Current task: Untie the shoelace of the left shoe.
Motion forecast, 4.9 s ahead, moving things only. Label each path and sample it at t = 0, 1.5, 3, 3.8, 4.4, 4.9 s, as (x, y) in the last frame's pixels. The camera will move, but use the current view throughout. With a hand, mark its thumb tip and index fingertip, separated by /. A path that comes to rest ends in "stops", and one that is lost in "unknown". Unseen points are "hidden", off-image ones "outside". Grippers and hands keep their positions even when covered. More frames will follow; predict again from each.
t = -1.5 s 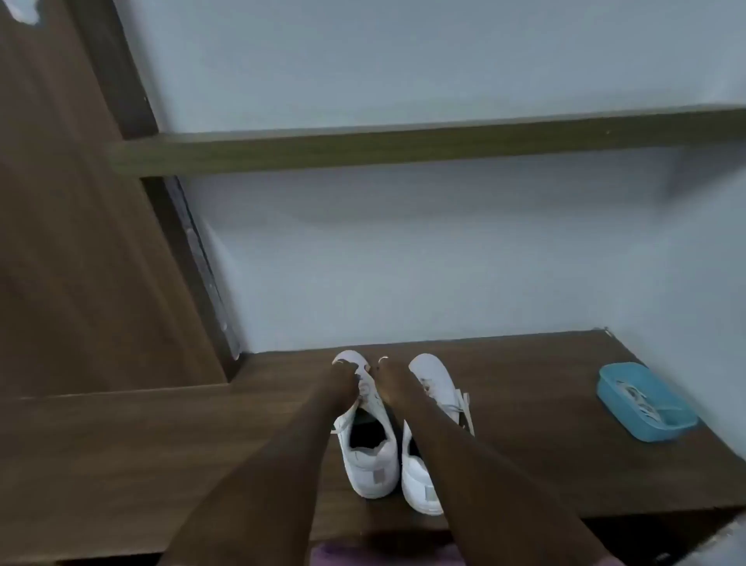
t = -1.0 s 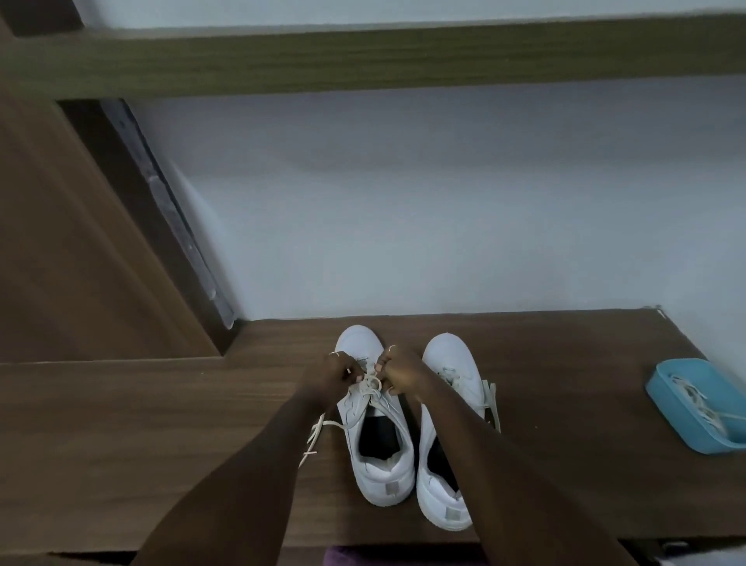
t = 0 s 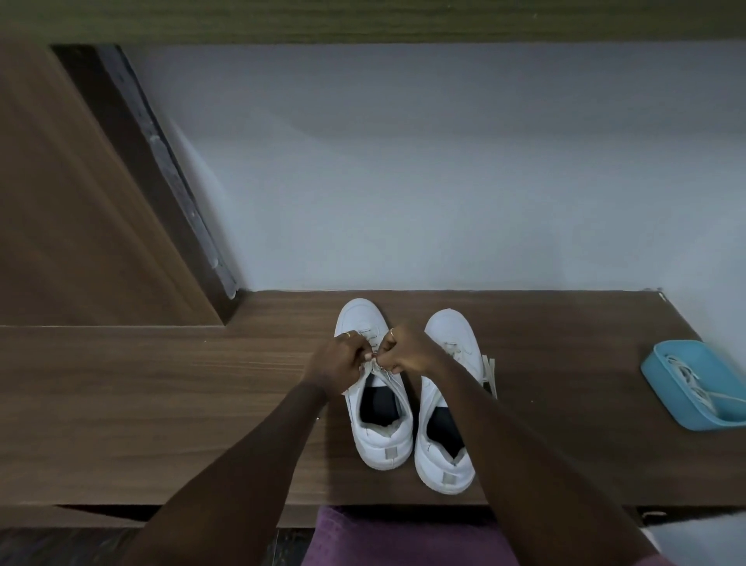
left hand: (361, 346)/(360, 352) (316, 338)/(307, 353) (354, 360)/(347, 357) (355, 362)/(340, 367) (355, 361)/(346, 364) (349, 361)/(339, 362)
right hand: (381, 360)/(381, 362) (438, 301)/(438, 293) (371, 348)/(364, 359) (379, 337)/(376, 336) (376, 342)/(373, 355) (374, 323)/(372, 329)

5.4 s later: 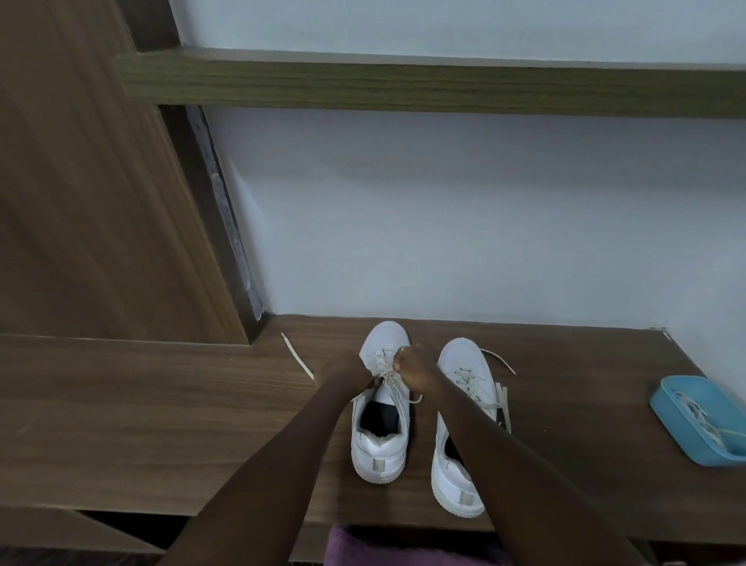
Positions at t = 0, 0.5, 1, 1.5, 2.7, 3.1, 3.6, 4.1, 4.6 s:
off-white shoelace: (387, 372) (392, 373) (383, 369) (405, 372) (411, 371) (404, 375) (405, 372) (391, 374) (387, 369)
left hand: (371, 380)/(362, 381) (368, 380)/(361, 382) (370, 369)/(360, 380) (375, 378)/(369, 389) (373, 378)/(371, 379) (372, 380)/(369, 383) (378, 378)/(374, 384) (374, 370)/(372, 374) (367, 368)/(369, 366)
right hand: (399, 360)/(396, 369) (424, 346)/(416, 350) (390, 362)/(387, 359) (439, 350)/(444, 346) (494, 343)/(492, 338) (430, 352)/(424, 341) (446, 344)/(436, 341) (377, 410)/(392, 387) (397, 387)/(407, 384)

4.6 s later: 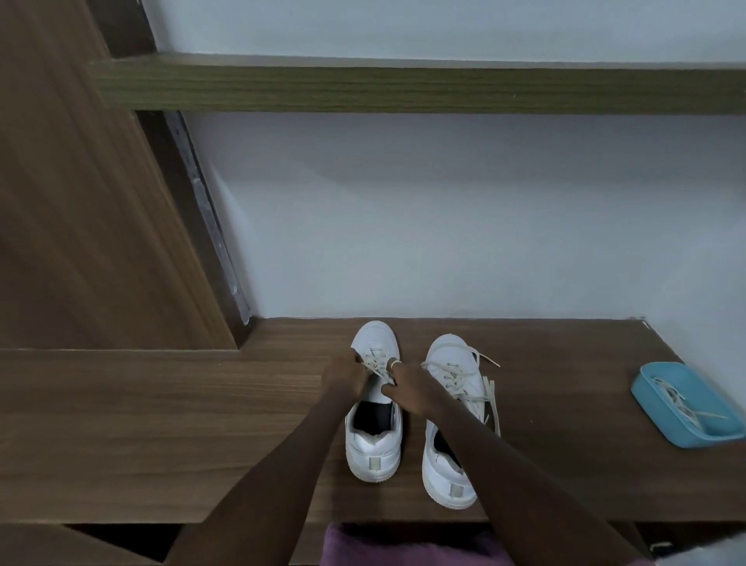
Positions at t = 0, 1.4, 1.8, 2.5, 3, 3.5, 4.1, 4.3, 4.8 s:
off-white shoelace: (377, 368) (380, 371) (367, 371) (381, 371) (361, 377) (380, 370) (355, 372) (363, 372) (375, 369)
left hand: (356, 367)/(359, 365) (371, 387)/(364, 385) (331, 361)/(339, 359) (371, 384)/(367, 384) (319, 366)/(323, 359) (376, 383)/(367, 391) (316, 352)/(312, 355) (358, 360)/(354, 353) (368, 367)/(352, 375)
right hand: (386, 385)/(396, 381) (390, 390)/(402, 390) (390, 392)/(404, 390) (389, 392)/(402, 390) (391, 393)/(406, 389) (388, 393)/(404, 391) (390, 393)/(405, 390) (374, 385)/(398, 389) (393, 367)/(377, 373)

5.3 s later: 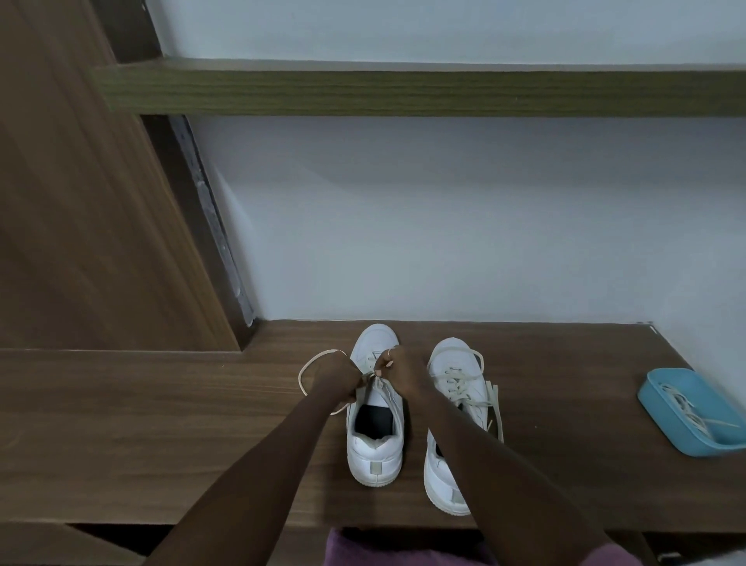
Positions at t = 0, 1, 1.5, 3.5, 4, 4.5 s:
off-white shoelace: (377, 370) (373, 370) (392, 371) (388, 373) (383, 371) (397, 378)
left hand: (359, 377)/(358, 382) (350, 381)/(352, 387) (357, 376)/(351, 379) (356, 376)/(353, 380) (355, 381)/(352, 389) (367, 371)/(365, 366)
right hand: (383, 372)/(375, 375) (380, 366)/(378, 377) (428, 356)/(417, 360) (399, 354)/(403, 347) (407, 356)/(402, 343) (445, 352)/(444, 346)

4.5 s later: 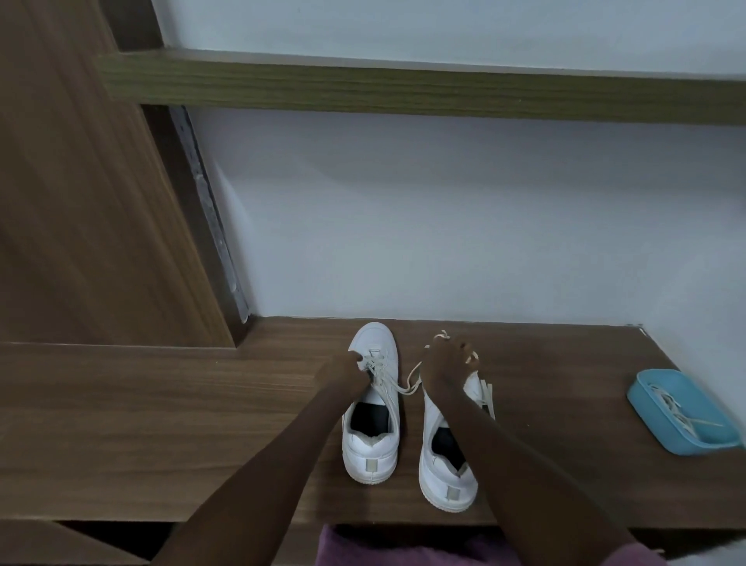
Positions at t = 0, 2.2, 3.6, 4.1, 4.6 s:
off-white shoelace: (394, 376) (362, 362) hidden (373, 359) (361, 365)
left hand: (364, 369)/(362, 363) (344, 355)/(351, 353) unknown
right hand: (441, 351)/(441, 345) (364, 364)/(375, 368) (377, 366)/(383, 363) (390, 373)/(387, 373) (403, 378)/(397, 372)

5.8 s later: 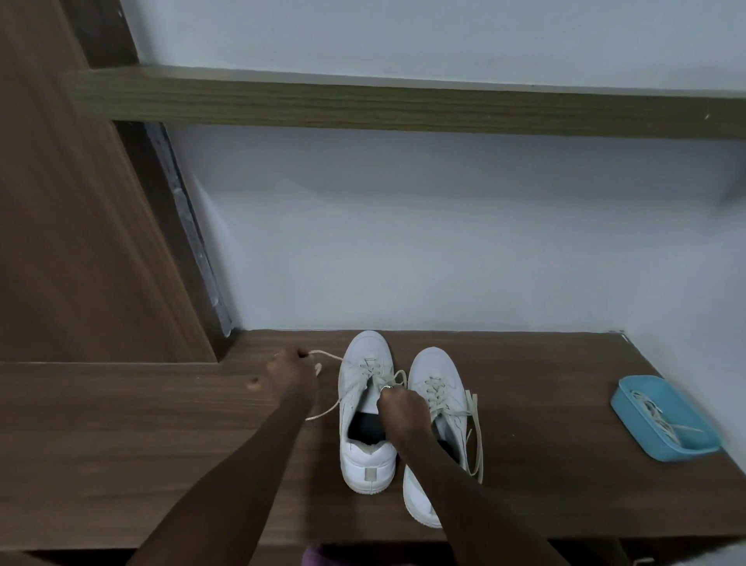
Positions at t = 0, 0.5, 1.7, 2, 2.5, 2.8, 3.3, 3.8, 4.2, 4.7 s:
off-white shoelace: (352, 377) (352, 386) (364, 380) (362, 377) (366, 371) (362, 375) (368, 369) (384, 374) (365, 373) (389, 374)
left hand: (301, 357)/(310, 358) (298, 387)/(302, 385) (360, 381)/(349, 394) (350, 380)/(344, 393) (350, 383)/(345, 397) (350, 382)/(345, 395) stops
right hand: (393, 432)/(392, 420) (395, 382)/(390, 365) (378, 371)/(367, 374) (383, 373)/(370, 370) (367, 370)/(365, 366) (374, 365)/(370, 368) (372, 356)/(370, 353) (418, 355)/(419, 351) (374, 366)/(368, 360) (434, 353)/(430, 349)

